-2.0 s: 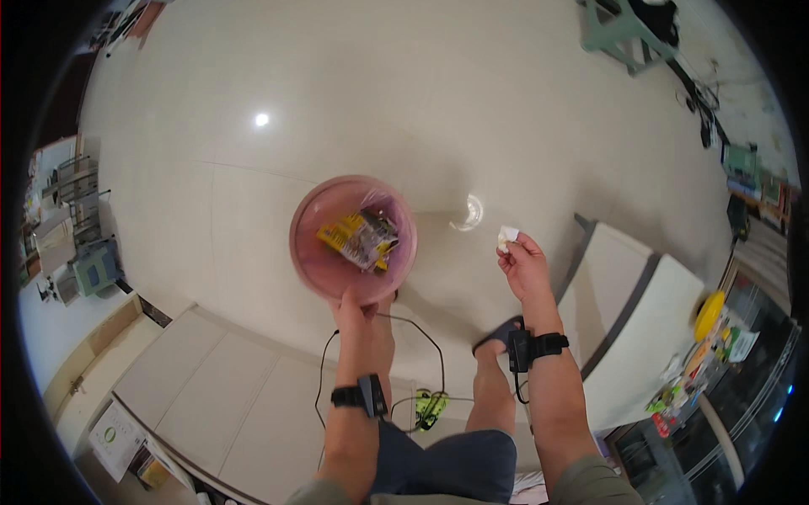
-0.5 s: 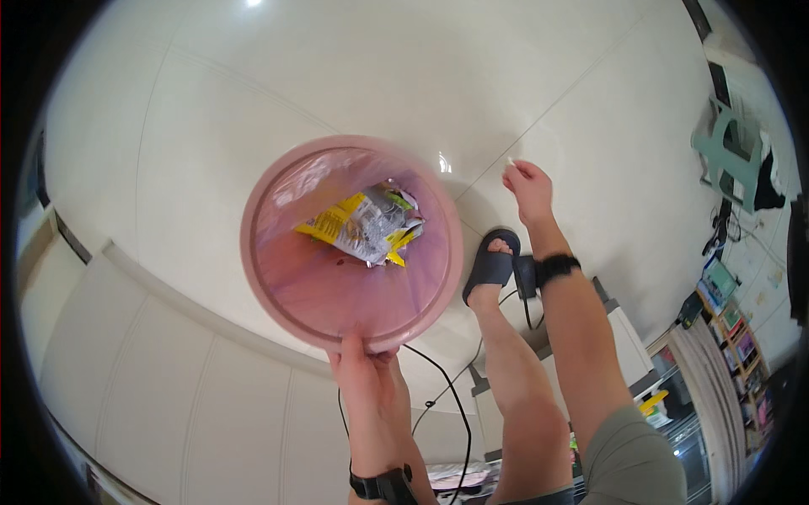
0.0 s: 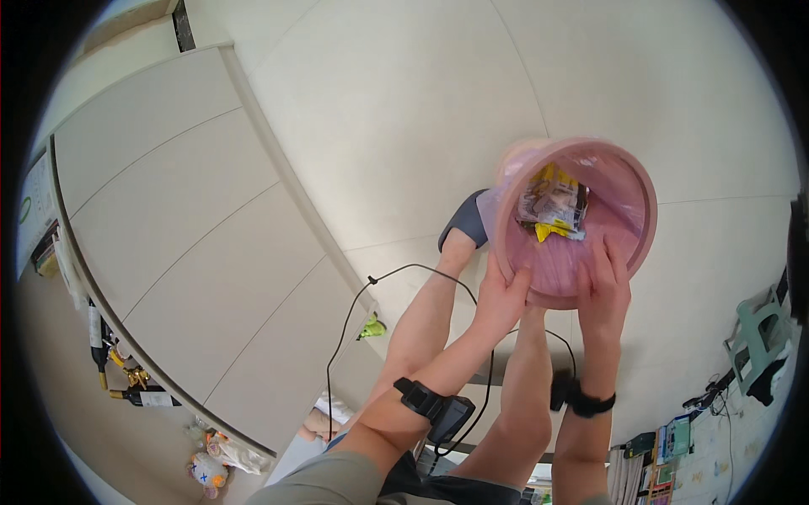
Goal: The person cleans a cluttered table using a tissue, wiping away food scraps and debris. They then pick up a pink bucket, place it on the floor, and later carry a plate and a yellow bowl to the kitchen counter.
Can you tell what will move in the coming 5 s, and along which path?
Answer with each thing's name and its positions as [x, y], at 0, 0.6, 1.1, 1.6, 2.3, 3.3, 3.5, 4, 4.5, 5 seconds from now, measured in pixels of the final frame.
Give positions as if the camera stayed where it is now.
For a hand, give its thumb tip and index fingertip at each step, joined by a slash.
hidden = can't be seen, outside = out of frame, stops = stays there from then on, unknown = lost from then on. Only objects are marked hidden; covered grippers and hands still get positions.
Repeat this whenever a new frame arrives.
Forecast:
pink waste bucket: [571, 222] [615, 278] [623, 372] [635, 375] stops
left hand: [527, 267]/[514, 247] [544, 279]/[536, 266] [525, 328]/[514, 295] [539, 318]/[536, 279] [604, 486]/[622, 457] outside/[449, 503] outside/[438, 496] [452, 503]/[457, 495] outside/[486, 503] outside/[479, 501]
right hand: [604, 270]/[613, 249] [579, 320]/[574, 307] [582, 353]/[583, 348] [504, 383]/[505, 374] [395, 421]/[399, 410] [322, 402]/[325, 398] [325, 412]/[328, 407] [357, 430]/[358, 429] [413, 470]/[416, 467] [470, 474]/[479, 476]

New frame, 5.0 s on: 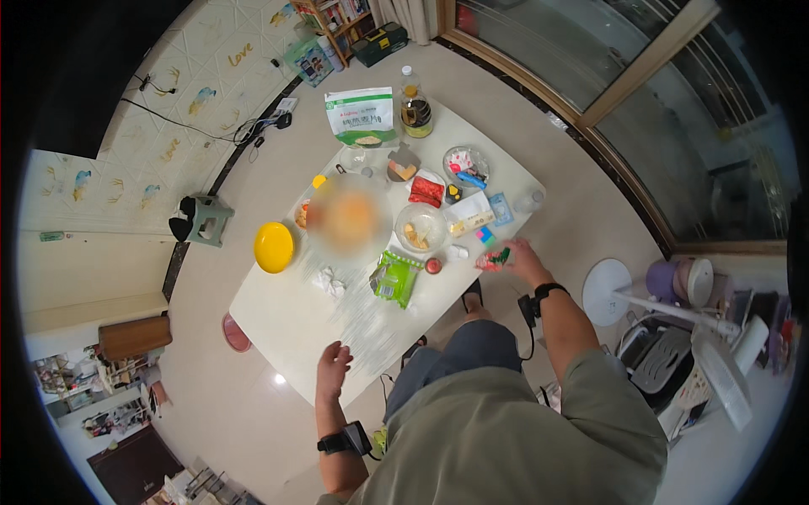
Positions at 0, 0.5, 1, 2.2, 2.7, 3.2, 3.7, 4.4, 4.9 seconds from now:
red sauce pouch with green cap: [493, 259] [477, 263] [476, 271] [444, 274] [480, 219] [475, 153] [465, 155] stops
long blue packet: [471, 179] [471, 179] [471, 179] [461, 154] [453, 141] stops
white and yellow tissue pack: [469, 215] [469, 215] [469, 215] [469, 215] [469, 215] [469, 215] [471, 219] [483, 198] [486, 169]
left hand: [345, 347]/[339, 342] [453, 306]/[438, 289] [489, 296]/[484, 273] [462, 279]/[451, 271] [491, 235]/[466, 213] [418, 259]/[407, 261] [446, 267]/[428, 268] [444, 280]/[432, 272] [442, 279]/[434, 272]
right hand: [507, 269]/[506, 245] [490, 275]/[489, 269] [496, 270]/[496, 264] [468, 140]/[469, 135] [489, 230]/[478, 218] [491, 157]/[491, 157] [497, 214]/[503, 206] [510, 191]/[508, 189] [504, 217]/[513, 205]

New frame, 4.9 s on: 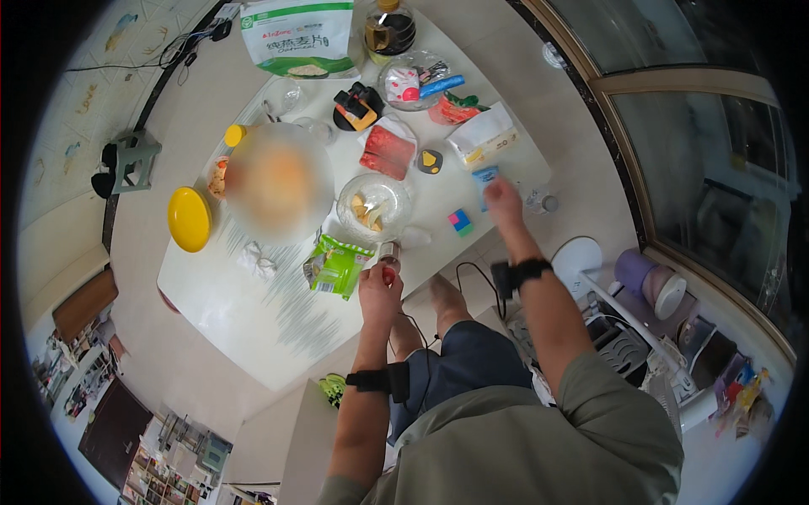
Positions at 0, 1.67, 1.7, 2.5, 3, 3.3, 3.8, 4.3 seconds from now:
small bottle with red cap: [389, 263] [434, 203] stops
green snack bag: [338, 266] [338, 266] [338, 266] [339, 262] [388, 274] [425, 248] [432, 249] [405, 258]
crumpled white tissue: [257, 261] [257, 261] [257, 261] [257, 261] [257, 261] [257, 261] [285, 256] [324, 271]
left hand: [397, 277]/[386, 265] [398, 261]/[387, 261] [396, 263]/[386, 263] [348, 286]/[322, 285] [367, 294]/[366, 288] [340, 280]/[328, 271] [305, 268]/[293, 254] [303, 235]/[294, 227]
right hand: [488, 191]/[502, 176] [472, 230]/[481, 215] [463, 235]/[470, 222] [398, 200]/[402, 183] [407, 267]/[413, 250] [450, 255]/[452, 250] [444, 287]/[452, 274] [427, 275]/[428, 276]

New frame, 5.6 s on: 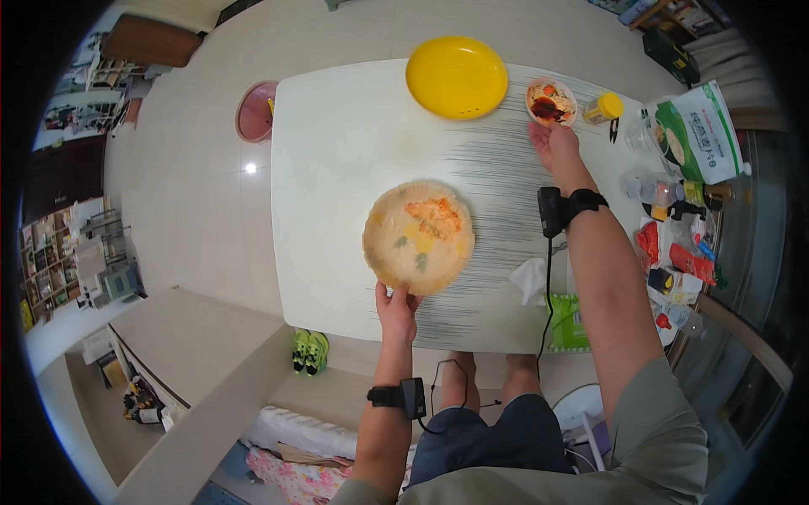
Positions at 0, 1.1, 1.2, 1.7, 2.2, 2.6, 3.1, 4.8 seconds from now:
large stained tan plate: [418, 237] [458, 352] [458, 367] [390, 446] [256, 448] [184, 413] [181, 406] [167, 342]
small bowl with red sauce: [551, 104] [460, 383] [462, 401] [396, 504] [257, 431] [185, 390] [186, 384] [170, 347]
shallow yellow bowl: [456, 77] [456, 77] [456, 77] [456, 77] [456, 77] [456, 77] [456, 77] [455, 306]
left hand: [404, 281]/[392, 271] [412, 370]/[406, 350] [415, 382]/[407, 360] [372, 437]/[357, 415] [264, 426]/[251, 408] [204, 399]/[197, 385] [202, 398]/[195, 381] [190, 374]/[194, 352]
right hand: [549, 119]/[545, 116] [478, 377]/[477, 356] [478, 386]/[478, 365] [423, 467]/[421, 438] [419, 468]/[441, 429] [472, 480]/[503, 451] [470, 398]/[491, 360] [477, 336]/[485, 311]

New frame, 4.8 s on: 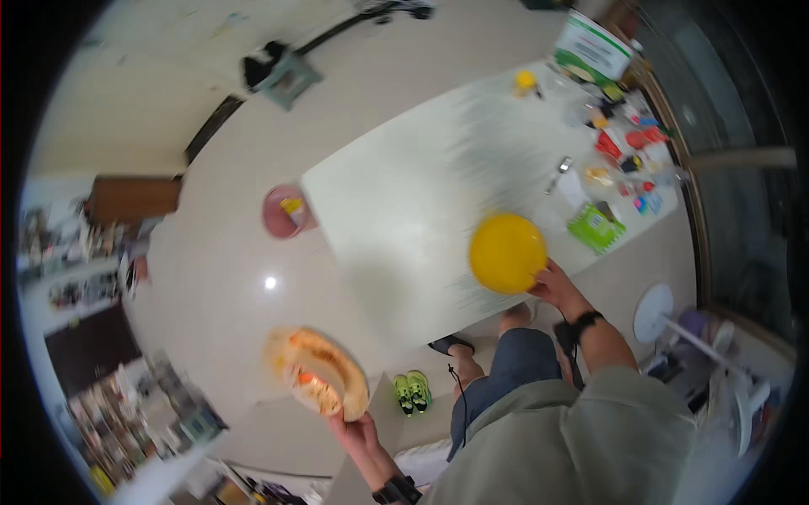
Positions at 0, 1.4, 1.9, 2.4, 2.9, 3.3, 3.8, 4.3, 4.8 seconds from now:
large stained tan plate: [317, 372] [192, 414] [140, 344] [109, 246] [106, 201] [106, 196] [104, 223] [106, 293] [122, 334]
small bowl with red sauce: [315, 385] [193, 418] [140, 346] [109, 249] [106, 203] [105, 198] [104, 224] [106, 294] [122, 336]
shallow yellow bowl: [508, 252] [162, 355] [125, 275] [98, 142] hidden hidden [112, 76] [100, 210] [93, 270]
left hand: [336, 409]/[331, 392] [211, 435]/[209, 434] [149, 365]/[149, 364] [112, 270]/[113, 268] [107, 221]/[108, 221] [106, 214]/[108, 213] [108, 244]/[109, 245] [111, 307]/[112, 308] [125, 340]/[126, 344]
right hand: [534, 273]/[529, 256] [201, 327]/[197, 312] [163, 258]/[162, 249] [126, 128]/[130, 120] unknown

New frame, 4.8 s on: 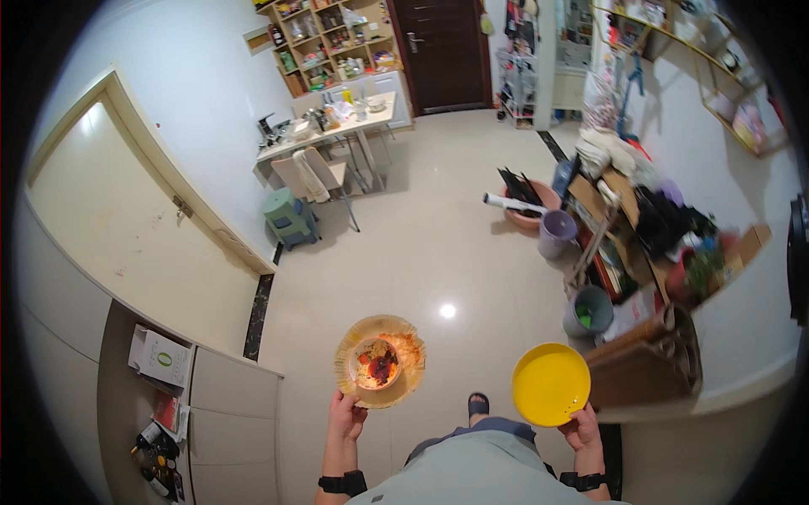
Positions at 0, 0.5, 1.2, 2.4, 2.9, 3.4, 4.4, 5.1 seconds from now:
large stained tan plate: [379, 361] [355, 268] [398, 148] [443, 87] [482, 72] [526, 71] [603, 79] [649, 97]
small bowl with red sauce: [375, 364] [352, 271] [396, 148] [442, 87] [479, 72] [524, 71] [601, 78] [648, 97]
shallow yellow bowl: [551, 384] [496, 254] [496, 175] [494, 112] [522, 94] [549, 97] [615, 104] [650, 114]
left hand: [357, 396]/[352, 384] [340, 296]/[334, 290] [382, 160]/[380, 158] [428, 89]/[428, 89] [468, 72]/[469, 71] [513, 68]/[514, 68] [592, 74]/[594, 75] [640, 93]/[641, 93]
right hand: [572, 414]/[573, 392] [520, 268]/[516, 257] [510, 184]/[510, 180] [497, 114]/[500, 114] [524, 96]/[526, 97] [545, 96]/[550, 99] [613, 103]/[617, 107] [649, 114]/[651, 117]

